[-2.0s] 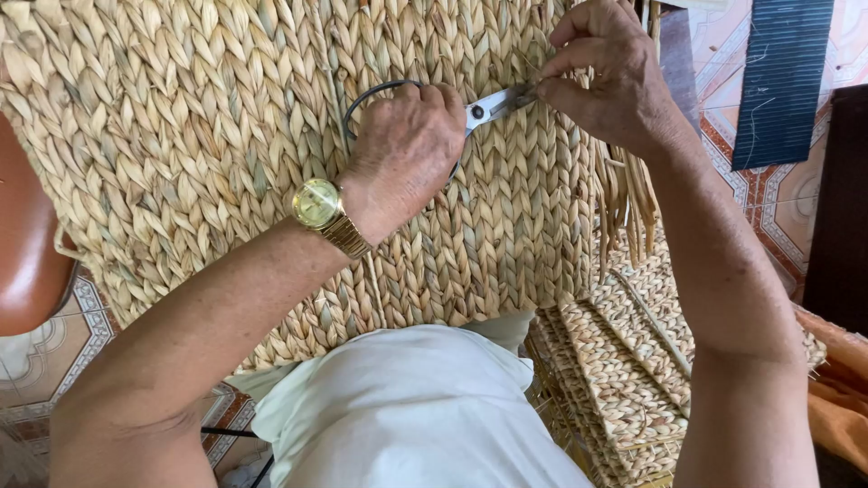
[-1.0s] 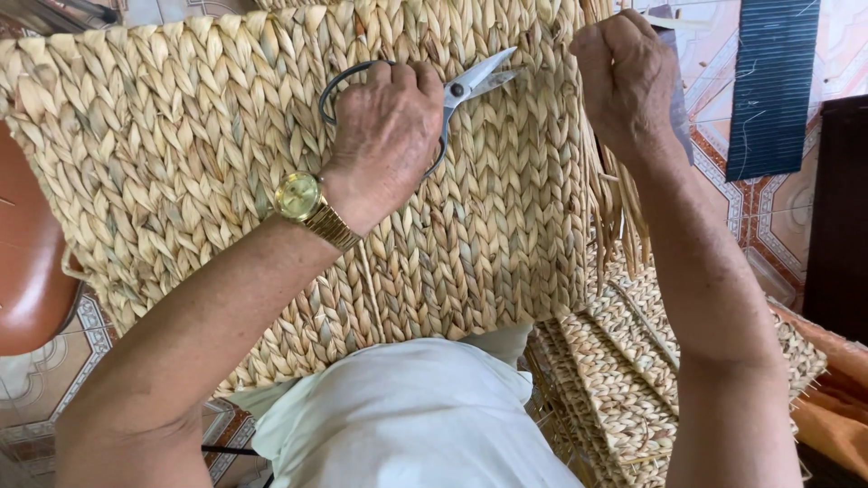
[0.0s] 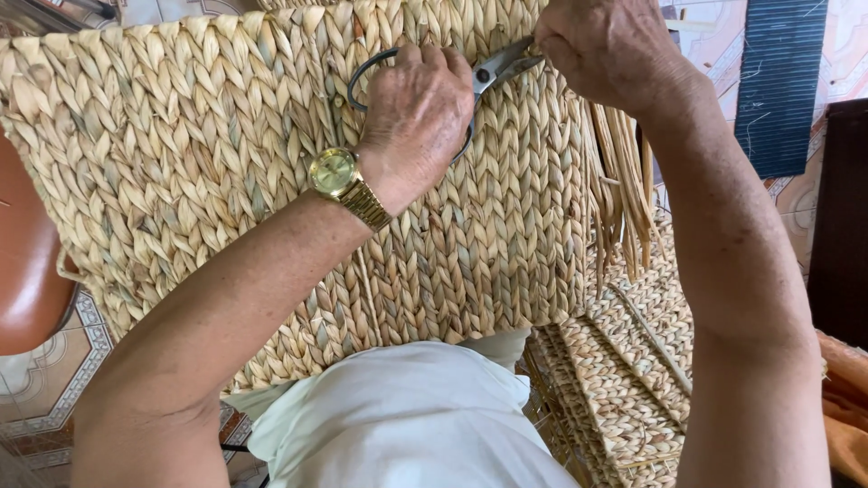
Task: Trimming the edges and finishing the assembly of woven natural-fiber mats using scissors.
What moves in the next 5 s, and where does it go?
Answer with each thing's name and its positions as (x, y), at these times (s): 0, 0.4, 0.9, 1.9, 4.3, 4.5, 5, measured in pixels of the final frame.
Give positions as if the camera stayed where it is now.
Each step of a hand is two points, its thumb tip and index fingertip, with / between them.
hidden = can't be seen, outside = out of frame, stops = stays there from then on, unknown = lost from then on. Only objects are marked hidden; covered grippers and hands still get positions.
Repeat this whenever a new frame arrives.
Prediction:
black-handled metal scissors: (477, 79) (481, 78) (214, 98) (18, 250) outside outside (25, 247)
woven fiber mat: (319, 190) (319, 190) (309, 195) (317, 205) (255, 132) (324, 252) (376, 214)
left hand: (441, 87)/(436, 55) (434, 94)/(423, 72) (228, 142)/(190, 108) (77, 255)/(48, 232) outside outside (74, 230)/(26, 199)
right hand: (553, 23)/(573, 60) (548, 27)/(565, 50) outside (572, 15)/(532, 18) (724, 65)/outside (694, 135)/(654, 68) (608, 188)/(623, 116)

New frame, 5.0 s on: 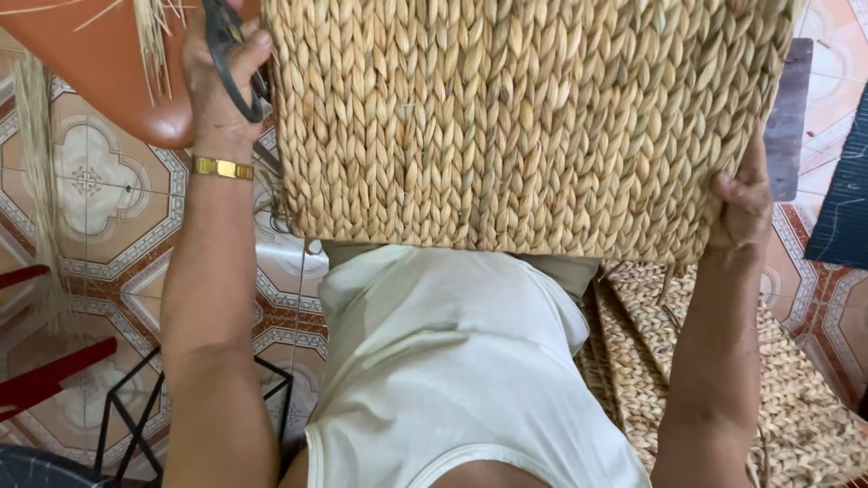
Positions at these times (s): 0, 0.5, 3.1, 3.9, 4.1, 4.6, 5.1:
black-handled metal scissors: (224, 41) (261, 57) hidden outside outside outside (474, 79)
woven fiber mat: (515, 115) (495, 120) hidden outside outside outside outside
left hand: (266, 40)/(238, 3) (297, 54)/(287, 43) unknown
right hand: (719, 178)/(757, 115) (689, 173)/(692, 163) outside outside outside outside outside

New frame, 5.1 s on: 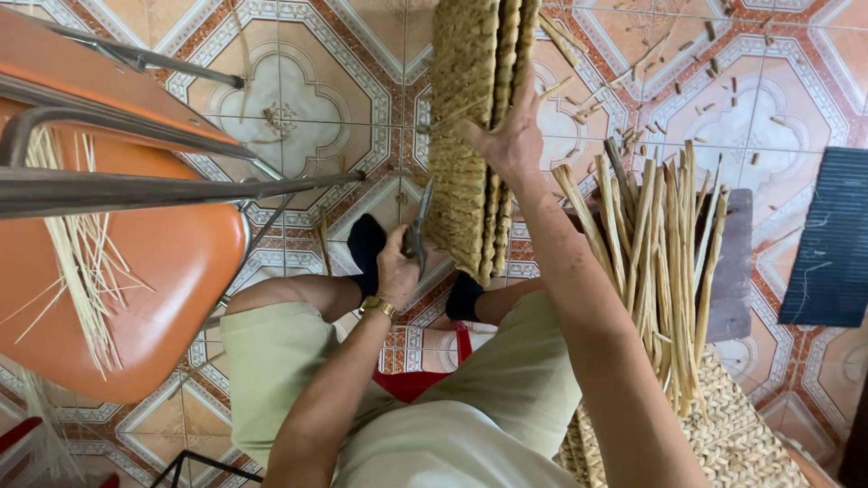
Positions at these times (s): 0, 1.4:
black-handled metal scissors: (418, 230) (319, 319)
woven fiber mat: (464, 129) (286, 146)
pair of woven fiber mats: (507, 129) (328, 147)
left hand: (421, 247)/(409, 225) (344, 329)/(325, 310)
right hand: (455, 126)/(533, 62) (272, 99)/(271, 73)

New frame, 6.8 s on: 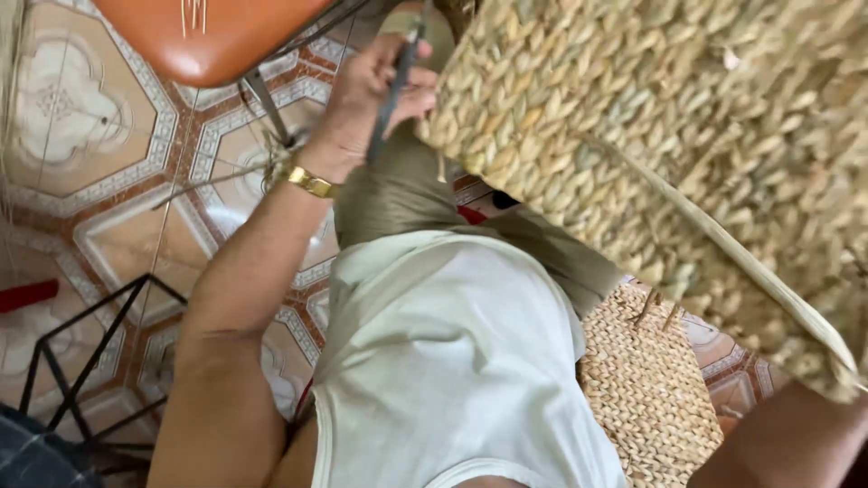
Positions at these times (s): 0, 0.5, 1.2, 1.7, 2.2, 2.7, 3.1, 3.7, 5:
black-handled metal scissors: (403, 70) (339, 122) (310, 164) (274, 217) (305, 212) (308, 201) (363, 179) (372, 174) (372, 78)
woven fiber mat with loose ends: (665, 149) (574, 138) (552, 136) (537, 136) (526, 134) (557, 133) (573, 141) (578, 136) (577, 114)
long dried fiber strand: (739, 251) (599, 214) (568, 164) stops
left hand: (425, 89)/(422, 56) (359, 158)/(342, 132) (305, 177)/(292, 150) (265, 234)/(255, 205) (292, 228)/(287, 196) (298, 219)/(291, 195) (334, 202)/(336, 160) (337, 190)/(344, 169) (335, 102)/(337, 65)
right hand: (855, 208)/(850, 212) (761, 187)/(755, 190) (460, 161)/(463, 159) (389, 189)/(394, 189) (372, 181)/(379, 182) (479, 58)/(474, 78) (451, 122)/(455, 118) (473, 80)/(468, 86) (456, 16)/(461, 28)

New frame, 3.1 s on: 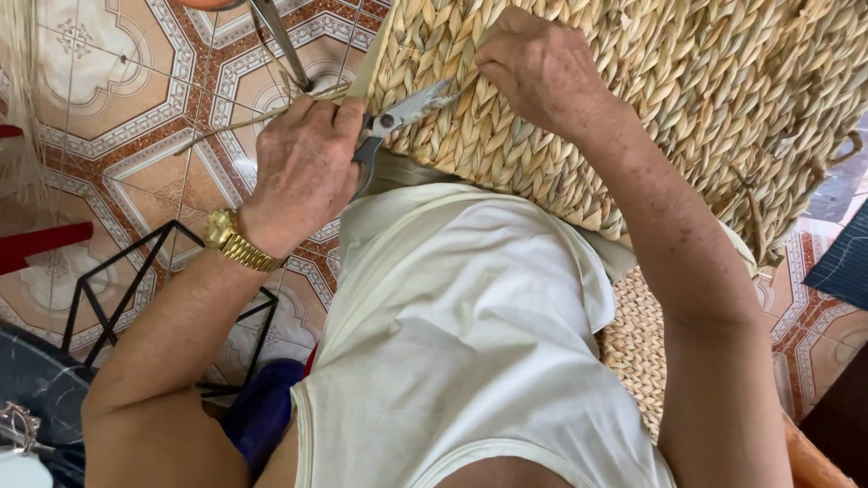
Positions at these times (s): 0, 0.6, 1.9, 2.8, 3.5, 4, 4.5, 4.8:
black-handled metal scissors: (380, 126) (389, 121) (392, 7) outside outside outside outside outside
woven fiber mat with loose ends: (617, 95) (626, 89) (625, 64) (615, 45) (609, 43) (608, 55) (616, 64) (613, 67)
left hand: (346, 151)/(350, 101) (349, 137)/(358, 114) (349, 35)/outside (342, 19)/outside outside outside outside outside
right hand: (481, 66)/(485, 62) (512, 14)/(505, 21) outside outside outside outside outside outside

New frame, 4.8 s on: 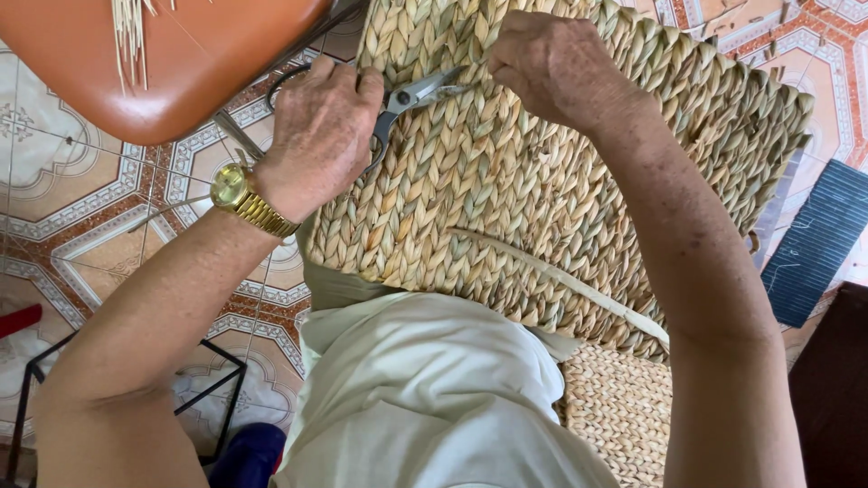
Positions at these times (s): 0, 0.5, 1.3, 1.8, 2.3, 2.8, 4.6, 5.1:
black-handled metal scissors: (396, 102) (399, 108) (417, 116) (397, 114) (434, 156) (422, 156) (682, 314) (681, 322)
woven fiber mat with loose ends: (545, 174) (546, 171) (545, 174) (553, 176) (558, 175) (559, 188) hidden hidden
left hand: (351, 110)/(362, 73) (359, 110)/(368, 82) (372, 119)/(379, 90) (359, 135)/(366, 105) (397, 157)/(406, 125) (373, 168)/(387, 144) (658, 298)/(649, 292) (652, 303)/(651, 297)
right hand: (492, 73)/(502, 73) (481, 65)/(493, 75) (490, 68)/(482, 60) (540, 66)/(538, 39) (523, 136)/(536, 140) (536, 228)/(548, 180) unknown

